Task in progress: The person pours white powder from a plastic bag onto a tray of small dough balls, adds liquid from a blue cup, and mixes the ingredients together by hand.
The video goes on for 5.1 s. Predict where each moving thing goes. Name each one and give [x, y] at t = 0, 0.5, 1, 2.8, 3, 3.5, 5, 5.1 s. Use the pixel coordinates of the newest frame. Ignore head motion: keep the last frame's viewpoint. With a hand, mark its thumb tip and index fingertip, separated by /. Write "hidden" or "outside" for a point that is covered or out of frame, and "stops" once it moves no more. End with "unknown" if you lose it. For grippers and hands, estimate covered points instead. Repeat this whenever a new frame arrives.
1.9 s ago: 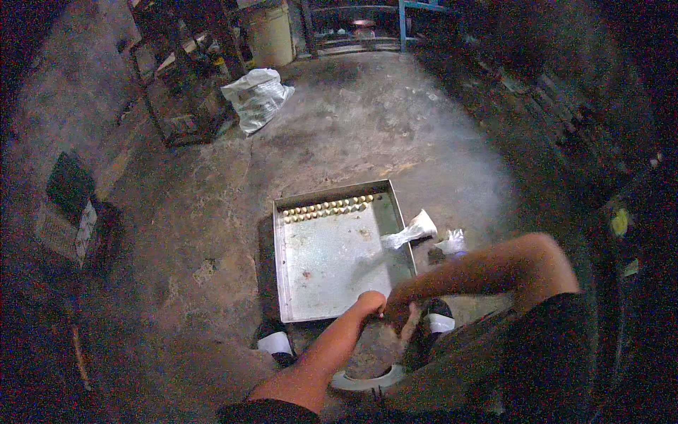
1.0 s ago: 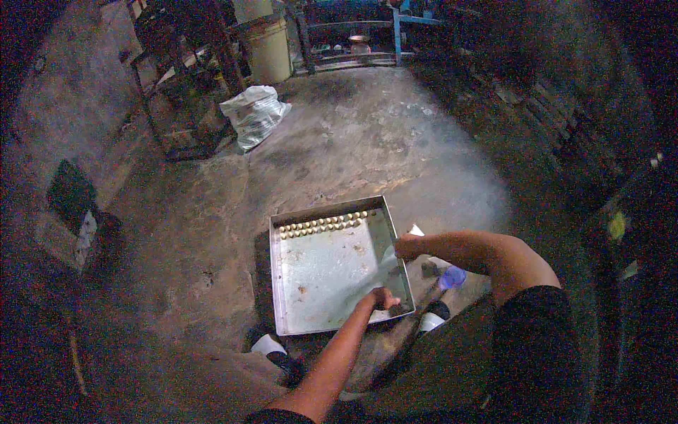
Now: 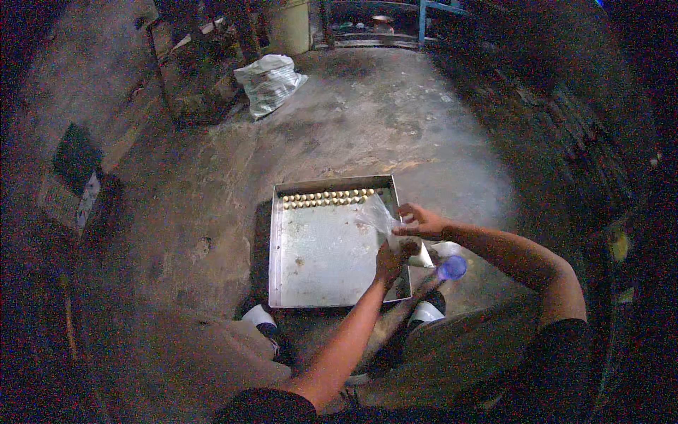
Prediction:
clear plastic bag of white powder: [408, 242] [391, 235] [387, 247] [384, 263] [392, 268] [387, 266] [393, 274] [362, 263]
left hand: [412, 246]/[406, 237] [381, 239]/[403, 241] [371, 243]/[381, 240] [346, 244]/[360, 242] [360, 249]/[373, 250] [354, 251]/[363, 245] [385, 283]/[382, 278] [342, 259]/[346, 257]
right hand: [395, 230]/[399, 213] [399, 252]/[398, 227] [393, 260]/[390, 238] [370, 272]/[381, 267] [375, 272]/[382, 274] [367, 267]/[371, 265] [375, 278]/[384, 274] [339, 271]/[349, 266]

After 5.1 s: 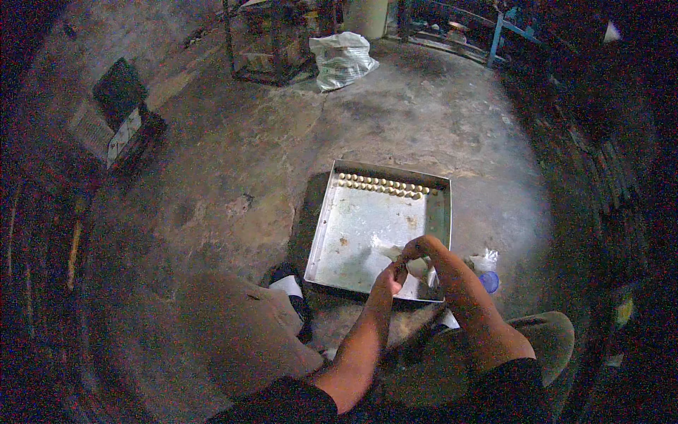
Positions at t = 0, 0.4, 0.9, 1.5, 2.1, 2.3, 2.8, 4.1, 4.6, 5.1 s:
clear plastic bag of white powder: [415, 266] [442, 278] [430, 273] [434, 272] [436, 269] [432, 271] [432, 272] [445, 279] stops
left hand: [396, 257]/[400, 257] [425, 268]/[426, 269] [412, 265]/[412, 267] [418, 267]/[418, 269] [415, 261]/[418, 261] [407, 267]/[408, 266] [402, 258]/[408, 261] [431, 273]/[433, 275] [427, 260]/[439, 257] [442, 269]/[450, 264]
right hand: [398, 266]/[405, 265] [428, 273]/[433, 270] [421, 274]/[429, 265] [428, 271]/[430, 265] [418, 253]/[428, 255] [413, 256]/[426, 261] [414, 266]/[421, 264] [430, 274]/[435, 272] [429, 267]/[435, 262] [436, 273]/[437, 271]

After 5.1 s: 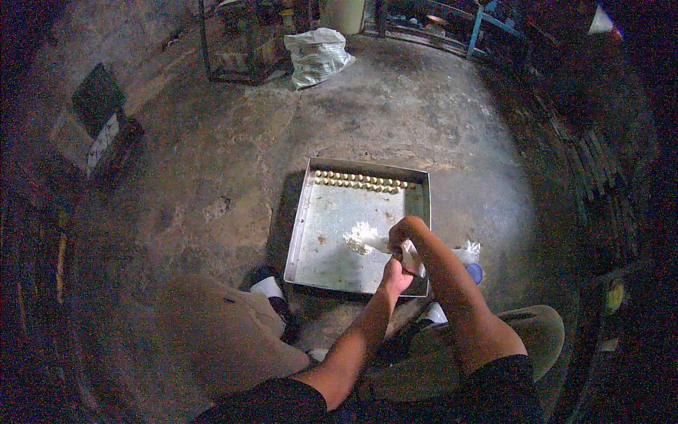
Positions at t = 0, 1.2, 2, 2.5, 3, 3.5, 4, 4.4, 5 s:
clear plastic bag of white powder: [408, 255] [402, 252] [397, 254] [402, 255] [402, 255] [433, 248] [472, 211] [455, 210] [462, 206]
left hand: [404, 252]/[411, 245] [397, 242]/[402, 244] [400, 249]/[400, 249] [398, 250]/[402, 250] [402, 249]/[408, 250] [438, 251]/[436, 245] [415, 252]/[411, 238] [369, 262]/[358, 242] [348, 257]/[344, 236]
right hand: [399, 256]/[400, 253] [385, 251]/[386, 250] [381, 249]/[381, 251] [385, 249]/[389, 251] [376, 254]/[383, 255] [424, 229]/[428, 231] [474, 214]/[474, 217] [466, 198]/[469, 204] [382, 247]/[391, 231]

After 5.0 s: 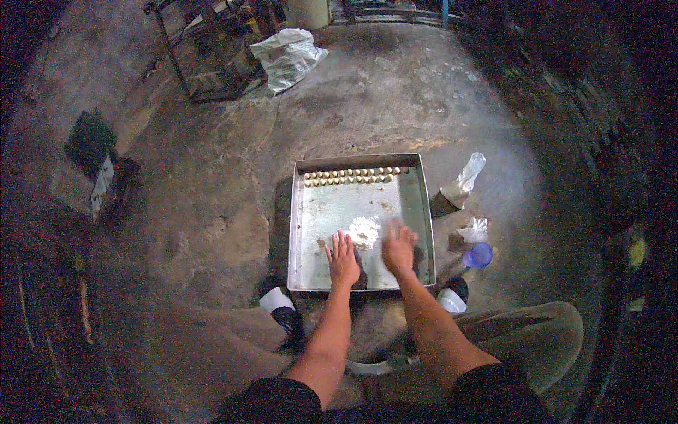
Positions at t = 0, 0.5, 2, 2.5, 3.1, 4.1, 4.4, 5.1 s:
left hand: [354, 255]/[346, 235] [344, 255]/[338, 239] [348, 250]/[344, 237] [350, 249]/[347, 238] [349, 248]/[345, 235] [350, 249]/[343, 234] [349, 249]/[345, 236] [341, 244]/[337, 231]
right hand: [386, 240]/[393, 222] [358, 249]/[363, 227] [357, 255]/[364, 239] [355, 254]/[361, 237] [355, 245]/[361, 230] [353, 247]/[360, 232] stops

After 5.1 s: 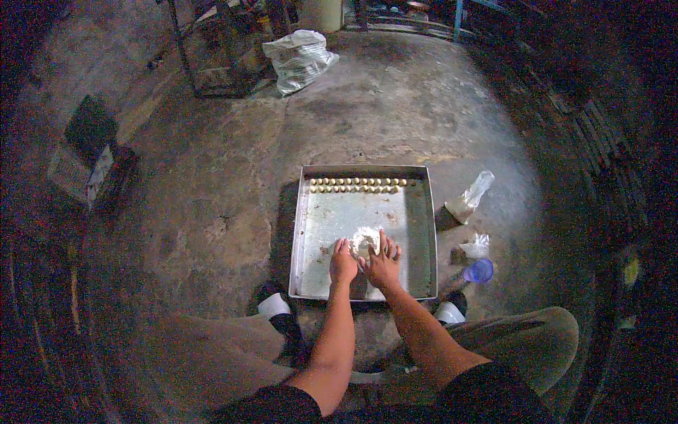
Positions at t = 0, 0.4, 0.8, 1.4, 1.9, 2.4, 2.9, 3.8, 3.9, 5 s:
blue plastic cup: [479, 271] [479, 271] [479, 271] [479, 271] [479, 271] [479, 271] [482, 271] [388, 190] [395, 194] [384, 243]
left hand: [348, 252]/[345, 239] [351, 253]/[346, 237] [353, 252]/[347, 235] [352, 250]/[347, 238] [346, 250]/[347, 243] [370, 266]/[367, 251] [389, 266]/[385, 251] [345, 236]/[343, 231] [347, 237]/[345, 232] [346, 249]/[343, 242]
right hand: [362, 259]/[370, 244] [363, 262]/[372, 247] [367, 260]/[374, 246] [371, 257]/[376, 244] [446, 225]/[446, 220] [484, 277]/[504, 251] [466, 272]/[485, 265] [391, 206]/[404, 175] [387, 208]/[403, 179] [385, 254]/[394, 227]

